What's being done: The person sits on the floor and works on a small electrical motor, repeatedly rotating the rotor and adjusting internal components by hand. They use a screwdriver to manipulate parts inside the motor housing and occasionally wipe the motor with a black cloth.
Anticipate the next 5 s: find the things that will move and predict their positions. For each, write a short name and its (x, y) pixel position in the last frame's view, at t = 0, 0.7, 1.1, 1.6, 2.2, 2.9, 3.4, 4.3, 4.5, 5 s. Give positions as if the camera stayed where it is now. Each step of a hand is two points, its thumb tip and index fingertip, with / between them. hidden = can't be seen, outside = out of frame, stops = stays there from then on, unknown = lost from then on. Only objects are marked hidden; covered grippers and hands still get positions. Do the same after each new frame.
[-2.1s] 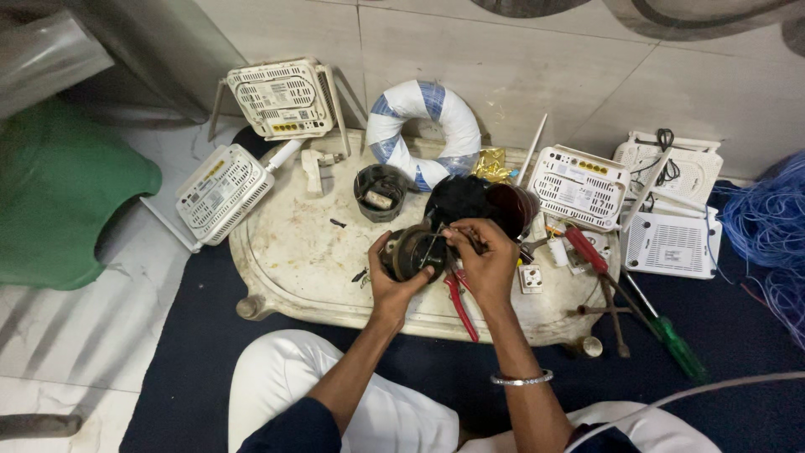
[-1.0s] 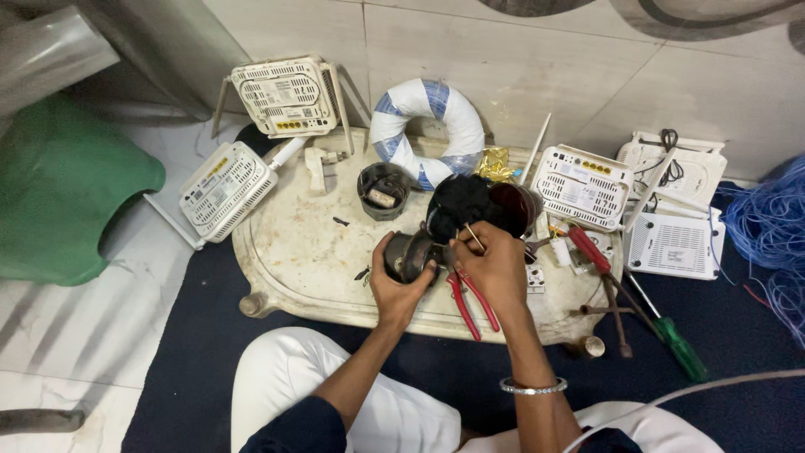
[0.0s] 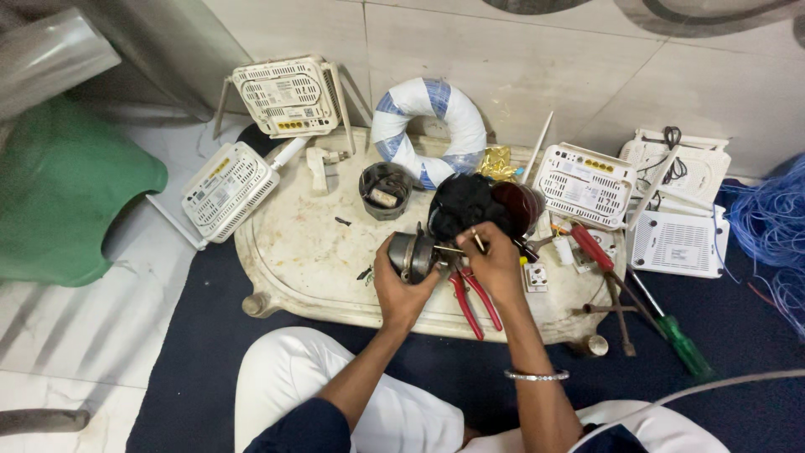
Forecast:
small round metal electric motor: (413, 255) (412, 255) (418, 259) (424, 259) (425, 259) (418, 259) (421, 259) (432, 264) stops
thin metal screwdriver rod: (478, 243) (446, 249) (449, 253) (453, 256) (451, 255) (450, 254) hidden hidden hidden hidden
left hand: (438, 267)/(392, 236) (437, 268)/(394, 235) (441, 270)/(395, 232) (444, 275)/(402, 233) (457, 283)/(404, 234) (443, 273)/(395, 232) (443, 275)/(399, 231) (446, 284)/(419, 240) (445, 282)/(425, 244) (461, 301)/(398, 226)
right hand: (459, 237)/(467, 235) (454, 236)/(453, 261) (454, 258)/(455, 252) (458, 261)/(457, 253) (458, 255)/(455, 245) (453, 253)/(452, 246) (448, 249)/(447, 246) (436, 241)/(429, 250) (432, 247)/(432, 249) (457, 250)/(453, 241)

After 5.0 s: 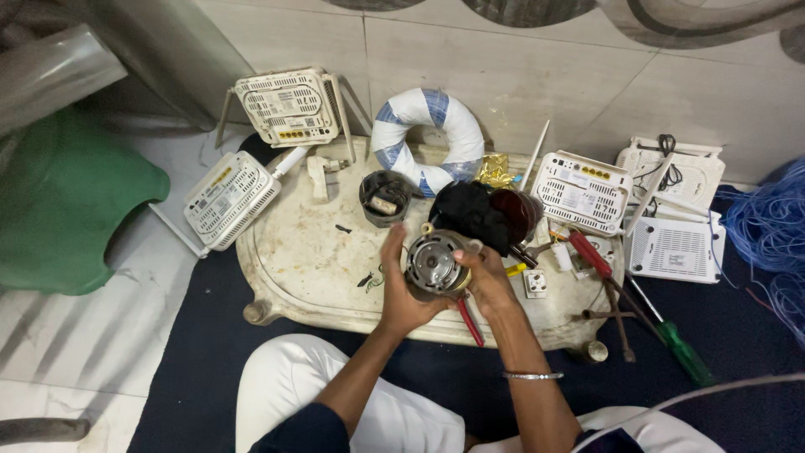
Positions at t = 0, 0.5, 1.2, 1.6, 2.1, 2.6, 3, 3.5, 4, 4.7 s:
small round metal electric motor: (438, 264) (428, 268) (407, 255) (407, 254) (410, 256) (416, 258) (421, 260) (422, 261) (414, 257) (414, 262)
left hand: (463, 305)/(400, 231) (456, 294)/(420, 239) (429, 274)/(410, 241) (425, 270)/(405, 238) (427, 272)/(412, 242) (425, 274)/(418, 244) (430, 278)/(421, 246) (430, 277)/(426, 251) (439, 279)/(413, 241) (444, 283)/(401, 237)
right hand: (458, 254)/(454, 245) (490, 231)/(450, 239) (450, 252)/(444, 247) (450, 254)/(448, 243) (455, 235)/(454, 239) (461, 231)/(464, 266) (467, 231)/(465, 266) (471, 235)/(467, 273) (476, 236)/(470, 245) (458, 248)/(448, 240)

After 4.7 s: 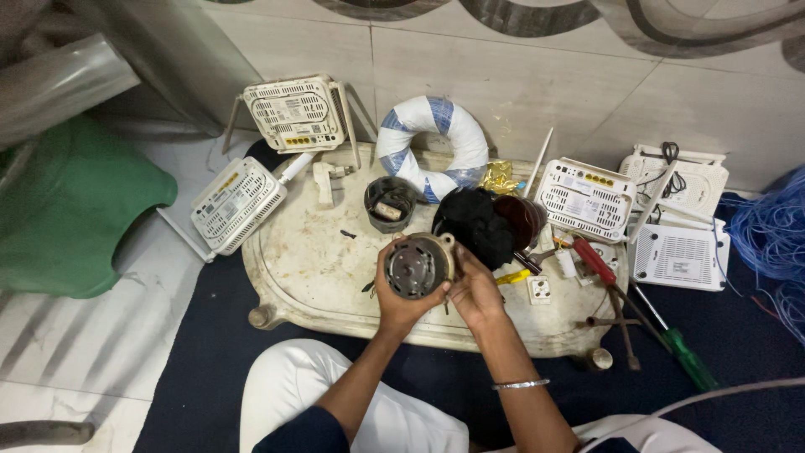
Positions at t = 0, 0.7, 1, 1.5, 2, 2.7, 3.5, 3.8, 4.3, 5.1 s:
small round metal electric motor: (418, 266) (434, 273) stops
left hand: (448, 286)/(405, 241) (464, 295)/(417, 243) stops
right hand: (462, 251)/(451, 244) (460, 253)/(445, 251) (463, 255)/(444, 252) (465, 253)/(447, 251) (463, 254)/(451, 252) (485, 240)/(441, 250) (462, 243)/(446, 247) stops

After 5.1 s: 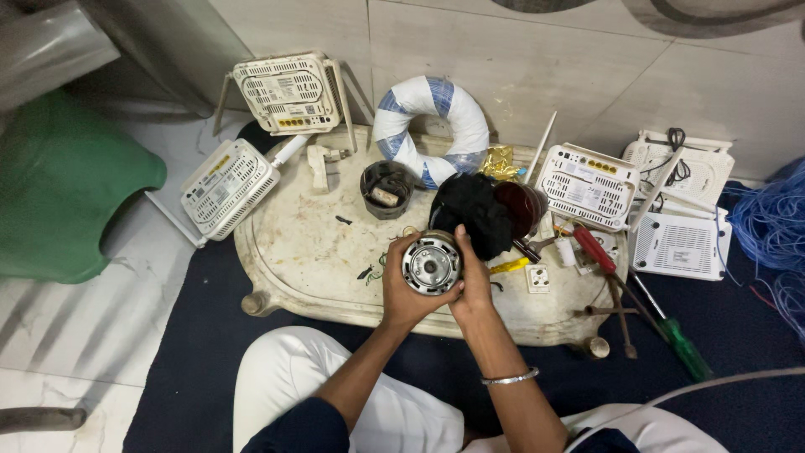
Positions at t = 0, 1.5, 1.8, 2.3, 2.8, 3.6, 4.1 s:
left hand: (461, 285)/(416, 235) (463, 287)/(420, 236) (461, 301)/(427, 238) (432, 257)/(414, 237) (434, 269)/(428, 239) (413, 255)/(414, 239) (408, 248)/(411, 239)
right hand: (461, 230)/(443, 235) (466, 230)/(446, 238) (470, 229)/(453, 237) (465, 230)/(456, 241) (454, 232)/(454, 240) (482, 222)/(451, 239) (456, 280)/(461, 270)

